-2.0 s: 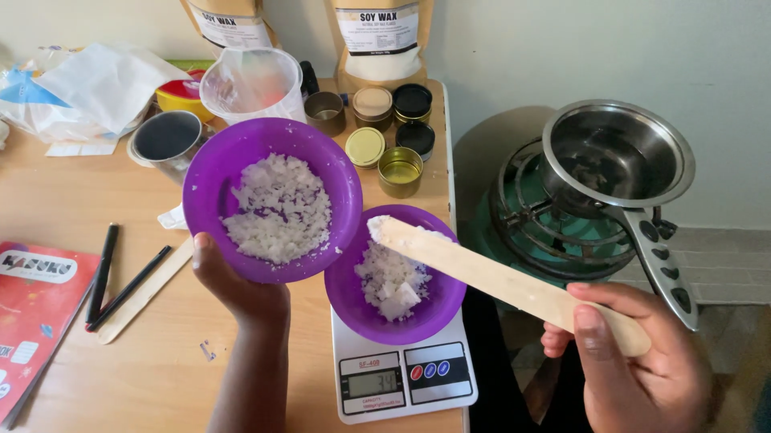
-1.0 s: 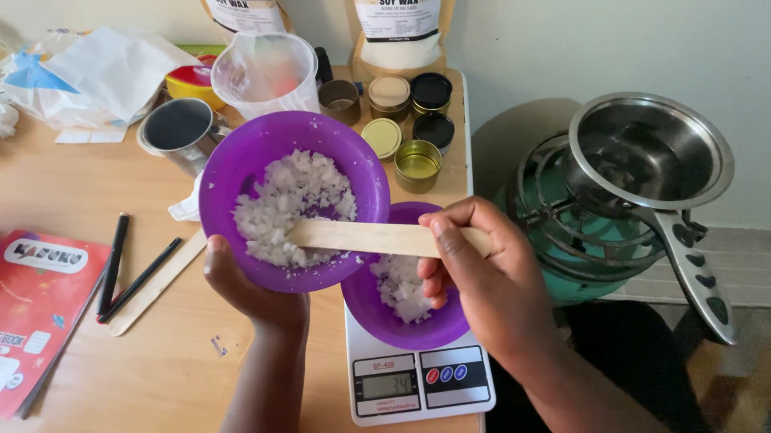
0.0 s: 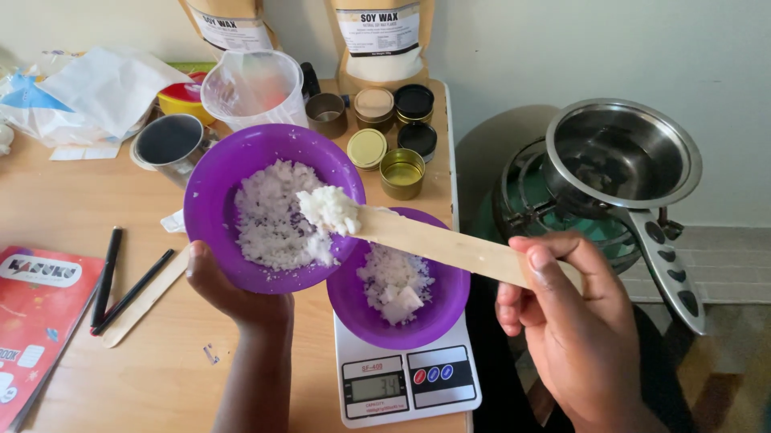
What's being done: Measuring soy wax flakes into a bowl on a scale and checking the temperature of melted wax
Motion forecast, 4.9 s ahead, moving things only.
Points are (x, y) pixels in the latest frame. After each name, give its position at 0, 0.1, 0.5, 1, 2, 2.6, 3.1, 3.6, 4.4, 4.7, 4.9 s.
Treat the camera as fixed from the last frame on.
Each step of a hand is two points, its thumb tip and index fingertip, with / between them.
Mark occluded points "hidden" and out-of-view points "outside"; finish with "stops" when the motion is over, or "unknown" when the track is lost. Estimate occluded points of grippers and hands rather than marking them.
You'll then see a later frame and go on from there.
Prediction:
purple plastic bowl of wax flakes: (275, 209) (271, 209) (272, 206) (268, 206) (273, 207) (308, 219) (315, 219) (312, 209) (294, 206) (269, 202) (265, 203)
flat wooden stick: (448, 249) (461, 257) (503, 280) (481, 295) (506, 295) (500, 285) (425, 218) (402, 248) (459, 252) (519, 273) (501, 299)
left hand: (197, 247)/(232, 258) (194, 249)/(235, 244) (196, 246)/(239, 241) (194, 245)/(225, 240) (196, 246)/(235, 258) (257, 263)/(247, 260) (245, 246)/(268, 201) (242, 239)/(273, 195) (219, 241)/(256, 196) (198, 242)/(234, 204) (192, 243)/(233, 212)
right hand: (540, 255)/(514, 256) (549, 267)/(526, 265) (575, 300)/(557, 292) (537, 347)/(532, 317) (561, 345)/(558, 318) (568, 321)/(580, 302) (454, 193)/(452, 219) (452, 238)/(443, 245) (548, 267)/(532, 265) (595, 297)/(583, 289) (549, 330)/(550, 296)

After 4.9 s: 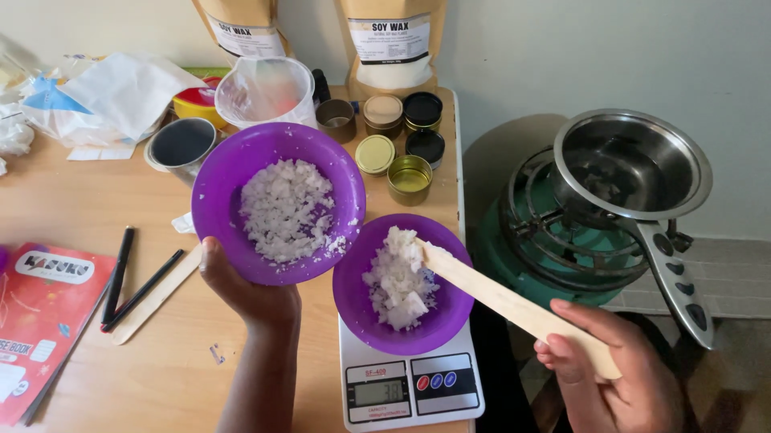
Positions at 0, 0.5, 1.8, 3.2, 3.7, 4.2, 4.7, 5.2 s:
purple plastic bowl of wax flakes: (278, 204) (287, 207) (341, 225) (278, 206) (280, 207) (321, 226) (310, 217) (318, 218)
flat wooden stick: (508, 304) (511, 307) (427, 279) (501, 302) (475, 296) (489, 254) (423, 250) (396, 256)
left hand: (208, 242)/(247, 213) (219, 248)/(258, 224) (265, 244)/(309, 211) (210, 244)/(245, 229) (211, 246)/(249, 218) (244, 253)/(282, 241) (232, 246)/(276, 213) (241, 250)/(284, 218)
right hand: (557, 337)/(558, 303) (567, 350)/(561, 326) (473, 284)/(457, 279) (552, 347)/(546, 323) (548, 372)/(538, 339) (548, 283)/(530, 255) (468, 235)/(450, 242) (456, 264)/(438, 256)

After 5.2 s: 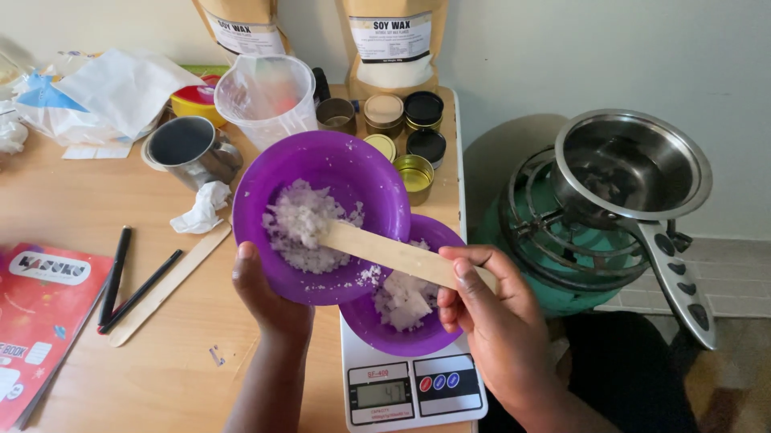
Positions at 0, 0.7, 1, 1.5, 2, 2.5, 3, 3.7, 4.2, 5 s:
purple plastic bowl of wax flakes: (322, 218) (311, 215) (310, 214) (304, 213) (302, 212) (324, 222) (336, 228) (338, 221) (317, 217) (289, 209)
flat wooden stick: (401, 256) (462, 277) (483, 305) (518, 319) (485, 315) (453, 254) (449, 247) (417, 275) (440, 263) (461, 300)
left hand: (245, 250)/(288, 218) (236, 245)/(270, 205) (234, 244)/(271, 219) (233, 246)/(268, 214) (231, 247)/(265, 223) (249, 249)/(283, 244) (267, 252)/(291, 207) (268, 246)/(292, 199) (241, 248)/(278, 246) (216, 248)/(250, 224)
right hand: (462, 264)/(443, 256) (542, 302)/(523, 288) (554, 336)/(538, 320) (583, 358)/(574, 339) (564, 390)/(551, 345) (512, 302)/(504, 264) (504, 287)/(485, 256) (467, 283)/(441, 271) (521, 284)/(488, 266) (536, 374)/(521, 337)

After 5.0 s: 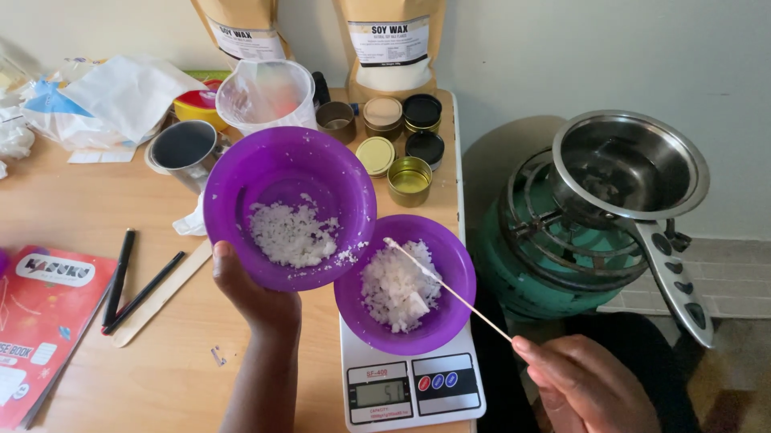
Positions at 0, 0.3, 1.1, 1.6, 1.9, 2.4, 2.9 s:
purple plastic bowl of wax flakes: (290, 209) (300, 212) (327, 215) (329, 218) (322, 216) (294, 211) (293, 212)
flat wooden stick: (460, 298) (518, 302) (429, 266) (418, 265) (435, 260) (519, 298) (477, 295)
left hand: (219, 247)/(252, 224) (233, 249)/(264, 226) (265, 246)/(282, 199) (259, 250)/(284, 204) (252, 248)/(283, 208) (226, 249)/(257, 212) (224, 253)/(263, 236)
right hand: (535, 371)/(519, 335) (590, 354)/(575, 319) (485, 261)/(458, 256) (473, 269)/(447, 256) (506, 272)/(477, 257) (584, 323)/(565, 302) (556, 367)/(534, 327)

